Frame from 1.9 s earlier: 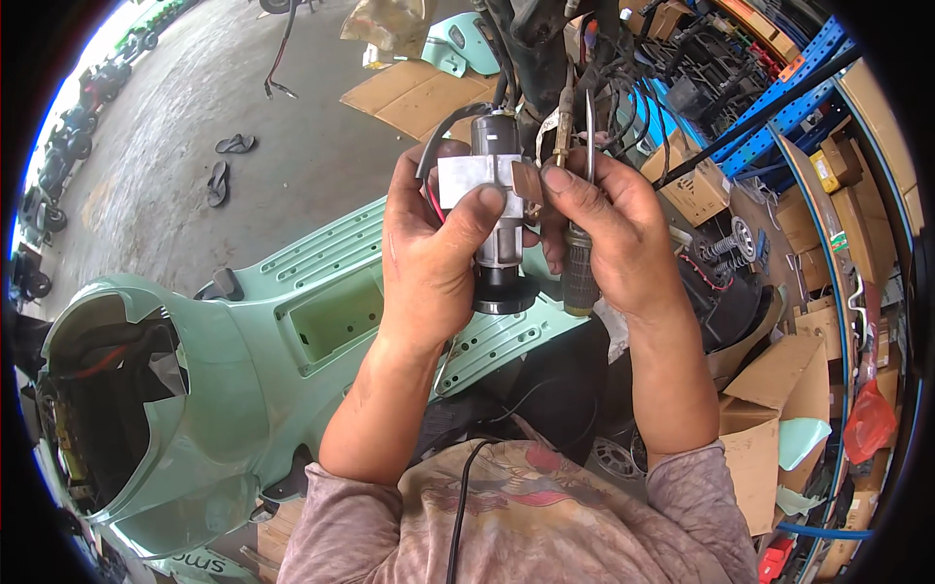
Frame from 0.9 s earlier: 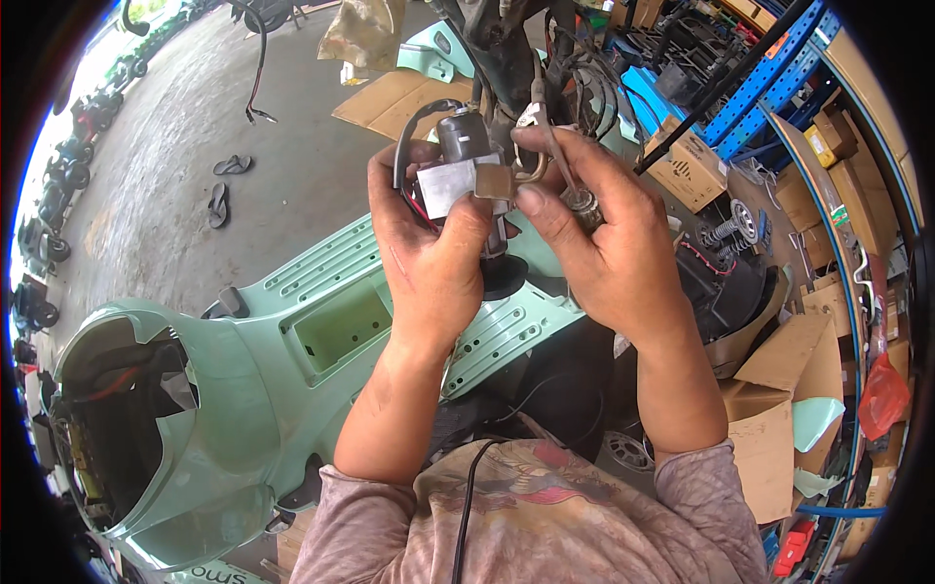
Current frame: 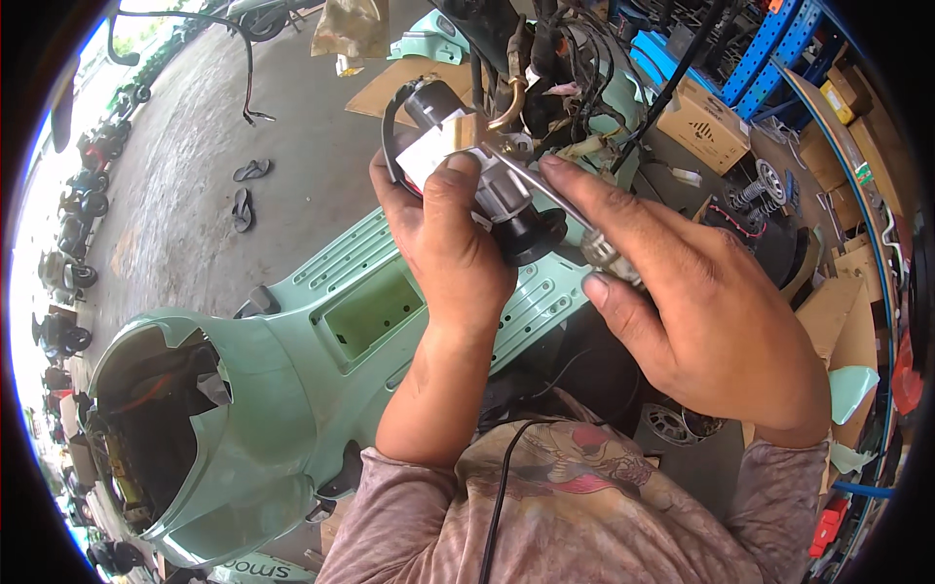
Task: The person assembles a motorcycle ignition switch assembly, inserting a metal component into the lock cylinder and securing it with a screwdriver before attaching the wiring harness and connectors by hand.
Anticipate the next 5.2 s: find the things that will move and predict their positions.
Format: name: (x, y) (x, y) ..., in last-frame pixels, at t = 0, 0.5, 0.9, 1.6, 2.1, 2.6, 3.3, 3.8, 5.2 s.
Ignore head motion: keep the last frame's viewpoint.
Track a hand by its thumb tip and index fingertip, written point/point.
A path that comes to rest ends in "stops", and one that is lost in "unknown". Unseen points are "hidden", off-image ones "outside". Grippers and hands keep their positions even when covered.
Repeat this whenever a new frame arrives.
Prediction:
silver and black ignition switch: (475, 168) (481, 169) (474, 156) (454, 149) (460, 139) (451, 136) (423, 164) (456, 164) (427, 158)
flathead screwdriver: (592, 242) (607, 219) (589, 192) (552, 168) (557, 154) (511, 133) (511, 148) (511, 160) (467, 155)
brass cable bracket: (466, 133) (487, 144) (494, 142) (471, 127) (467, 106) (469, 110) (444, 137) (460, 132) (453, 134)
left hand: (437, 162)/(434, 126) (477, 156)/(428, 135) (488, 157)/(419, 135) (463, 150)/(402, 133) (461, 130)/(405, 123) (469, 136)/(392, 128) (453, 164)/(382, 164) (455, 167)/(410, 153) (440, 175)/(392, 155)
right hand: (612, 298)/(570, 198) (631, 248)/(602, 182) (645, 233)/(603, 173) (586, 196)/(547, 142) (614, 207)/(571, 141) (637, 220)/(585, 154) (593, 216)/(573, 187) (614, 237)/(593, 202) (627, 192)/(568, 146)

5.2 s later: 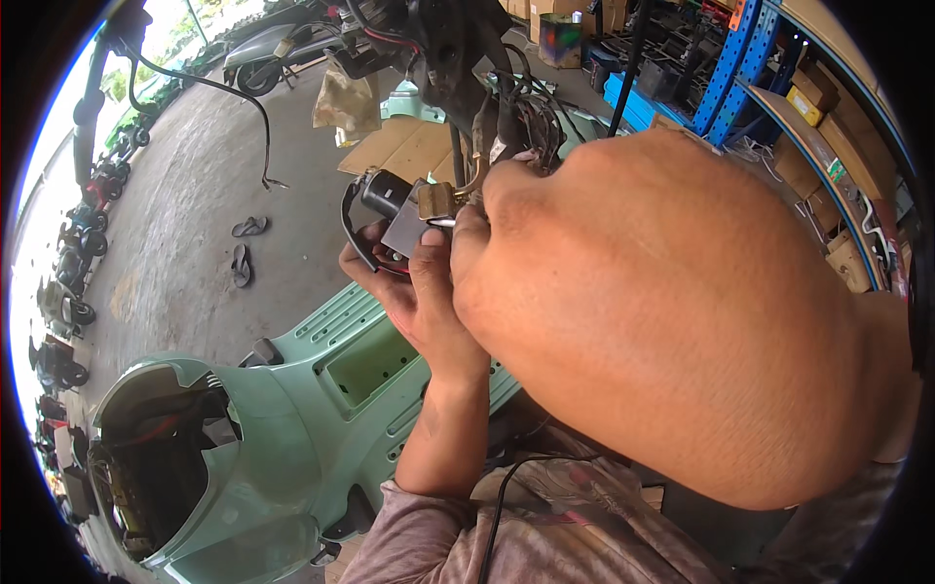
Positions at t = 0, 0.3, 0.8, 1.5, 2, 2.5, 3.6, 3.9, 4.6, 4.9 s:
silver and black ignition switch: (415, 222) (396, 233) (435, 238) (432, 229) (442, 222) (441, 226) (446, 220) (463, 235) (507, 244) (510, 253)
flathead screwdriver: (444, 222) (456, 224) (476, 228) (501, 217) (520, 207) (514, 218) (577, 221) (576, 245) (610, 242) (608, 249)
brass cable bracket: (435, 200) (434, 202) (433, 205) (418, 187) (416, 177) (428, 180) (430, 178) (452, 199) (482, 214) (486, 221)
left hand: (426, 236)/(385, 220) (421, 252)/(378, 244) (412, 247)/(383, 222) (377, 241)/(396, 223) (382, 228)/(404, 202) (388, 229)/(408, 210) (398, 226)/(417, 185) (429, 255)/(426, 206) (460, 257)/(402, 169) (481, 198)/(488, 203)
right hand: (568, 239)/(522, 207) (536, 254)/(497, 224) (547, 237)/(513, 214) (526, 246)/(491, 206) (529, 251)/(480, 201) (536, 234)/(498, 208) (513, 291)/(542, 212) (509, 296)/(519, 218) (575, 280)/(548, 229) (571, 283)/(549, 232)

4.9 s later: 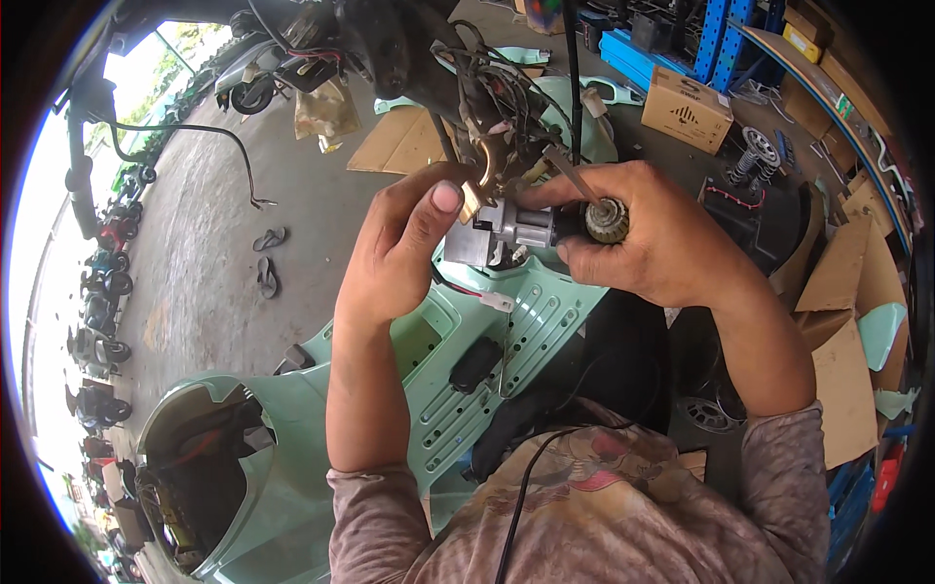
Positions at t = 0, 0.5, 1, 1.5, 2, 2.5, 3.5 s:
silver and black ignition switch: (500, 229) (518, 229) (517, 235) (502, 240) (507, 244) stops
flathead screwdriver: (602, 212) (616, 249) (583, 153) (553, 148) stops
brass cable bracket: (470, 201) (489, 193) (485, 195) (472, 197) (477, 204) stops
left hand: (454, 180)/(474, 182) (475, 156)/(506, 166) (469, 163)/(491, 185) (460, 163)/(479, 187) (467, 166)/(486, 193) stops
right hand: (567, 252)/(539, 202) (579, 258)/(560, 207) (523, 203)/(547, 179) (498, 202)/(518, 187) (496, 205)/(514, 195) (491, 192)/(514, 187) (501, 200)/(514, 191)

